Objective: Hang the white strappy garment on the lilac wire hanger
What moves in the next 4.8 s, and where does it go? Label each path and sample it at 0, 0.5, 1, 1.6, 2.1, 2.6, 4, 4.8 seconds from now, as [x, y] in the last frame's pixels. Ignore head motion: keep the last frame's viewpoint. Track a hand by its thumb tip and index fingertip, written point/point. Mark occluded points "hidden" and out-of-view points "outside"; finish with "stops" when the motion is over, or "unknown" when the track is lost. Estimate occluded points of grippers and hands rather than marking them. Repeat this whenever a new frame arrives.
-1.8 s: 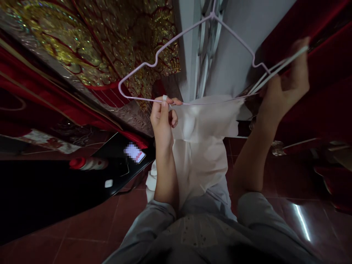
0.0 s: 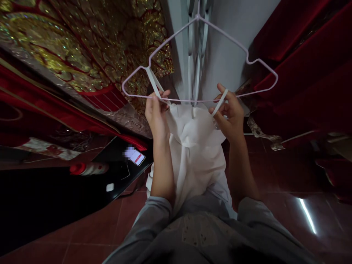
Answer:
lilac wire hanger: [199, 65] [195, 64] [200, 64] [203, 67] [196, 65] [200, 64] [207, 60] [202, 63]
left hand: [152, 91]/[160, 96] [147, 90]/[156, 100] [157, 94]/[165, 102] [76, 81]/[98, 77] [157, 93]/[165, 105] [156, 90]/[166, 105] [159, 81]/[150, 80] [154, 92]/[160, 98]
right hand: [207, 111]/[213, 87] [251, 76]/[258, 69] [214, 96]/[214, 94] [207, 108]/[204, 101] [231, 105]/[235, 94] [244, 77]/[249, 57] [220, 104]/[237, 80] [282, 72]/[282, 68]

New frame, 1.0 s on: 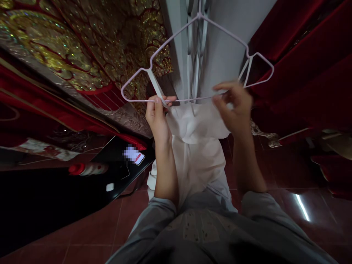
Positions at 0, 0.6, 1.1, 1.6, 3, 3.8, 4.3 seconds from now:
lilac wire hanger: [199, 63] [202, 65] [196, 64] [199, 62] [206, 59] [201, 61] [201, 63]
left hand: [157, 93]/[165, 100] [76, 79]/[99, 75] [157, 92]/[166, 103] [156, 89]/[166, 103] [159, 79]/[150, 79] [154, 90]/[160, 97] [160, 94]/[165, 100]
right hand: [213, 95]/[213, 92] [207, 107]/[203, 99] [229, 103]/[233, 93] [242, 76]/[247, 57] [219, 102]/[235, 79] [278, 71]/[278, 67] [237, 69]/[255, 46]

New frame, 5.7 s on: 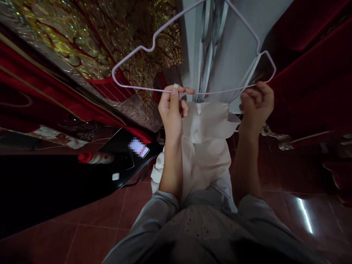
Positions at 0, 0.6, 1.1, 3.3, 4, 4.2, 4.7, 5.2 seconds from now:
lilac wire hanger: [203, 48] [205, 48] [212, 52] [216, 51] [215, 51] [213, 51] [215, 49] [217, 49]
white strappy garment: [203, 147] [204, 146] [205, 148] [200, 144] [197, 144] [196, 146] [202, 145] [202, 143]
left hand: [172, 83]/[181, 92] [169, 83]/[178, 93] [177, 86]/[185, 92] [161, 86]/[165, 90] [111, 72]/[117, 59] [151, 86]/[148, 81] [171, 88]/[179, 88] [171, 89]/[179, 86]
right hand: [244, 95]/[257, 88] [253, 80]/[258, 66] [276, 94]/[284, 72] [247, 87]/[257, 74] [210, 111]/[213, 96] [208, 112]/[211, 95] [245, 94]/[244, 94] unknown

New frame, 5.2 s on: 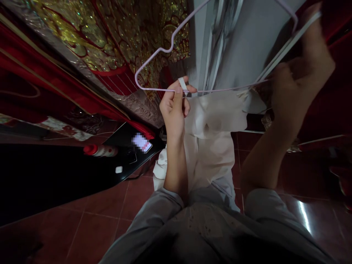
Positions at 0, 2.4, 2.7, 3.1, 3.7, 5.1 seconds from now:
left hand: [179, 83]/[186, 80] [160, 69]/[163, 80] [175, 73]/[170, 82] [179, 85]/[178, 95] [115, 68]/[130, 51] [172, 81]/[177, 87]

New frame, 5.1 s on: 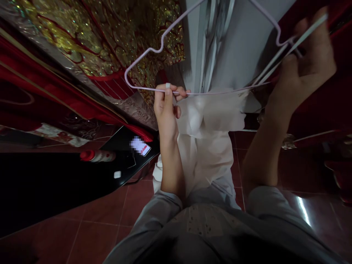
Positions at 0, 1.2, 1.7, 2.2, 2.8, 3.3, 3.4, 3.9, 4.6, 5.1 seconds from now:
lilac wire hanger: [219, 43] [227, 47] [223, 47] [215, 48] [215, 49] [220, 51] [210, 50] [210, 48] [216, 47] [224, 48]
left hand: [169, 84]/[173, 90] [159, 69]/[143, 56] [158, 80]/[160, 80] [157, 77]/[155, 84] [179, 90]/[180, 93] [128, 83]/[125, 71] [162, 88]/[160, 80] [175, 80]/[176, 91] [171, 89]/[175, 87] [143, 77]/[139, 68]

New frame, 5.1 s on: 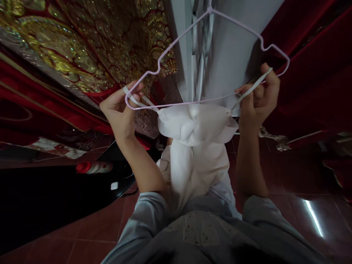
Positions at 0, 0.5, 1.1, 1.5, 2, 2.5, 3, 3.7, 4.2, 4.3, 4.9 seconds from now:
lilac wire hanger: [208, 62] [212, 60] [206, 61] [203, 61] [203, 63] [206, 63] [198, 61] [200, 62] [203, 63] [210, 62] [212, 61]
left hand: [135, 91]/[131, 84] [148, 93]/[138, 80] [154, 86]/[159, 90] [156, 87]/[157, 94] [170, 94]/[168, 100] [113, 81]/[124, 74] [163, 95]/[168, 101] [164, 94]/[168, 105] [170, 103]/[173, 103] [160, 107]/[162, 105] [139, 100]/[128, 91]
right hand: [248, 90]/[262, 68] [236, 93]/[256, 72] [223, 102]/[238, 81] [257, 79]/[272, 64] [208, 113]/[206, 97] [206, 112]/[205, 101] [225, 108]/[230, 100] [267, 76]/[274, 49] [215, 102]/[217, 89] [218, 98]/[221, 87] [224, 97]/[225, 86]

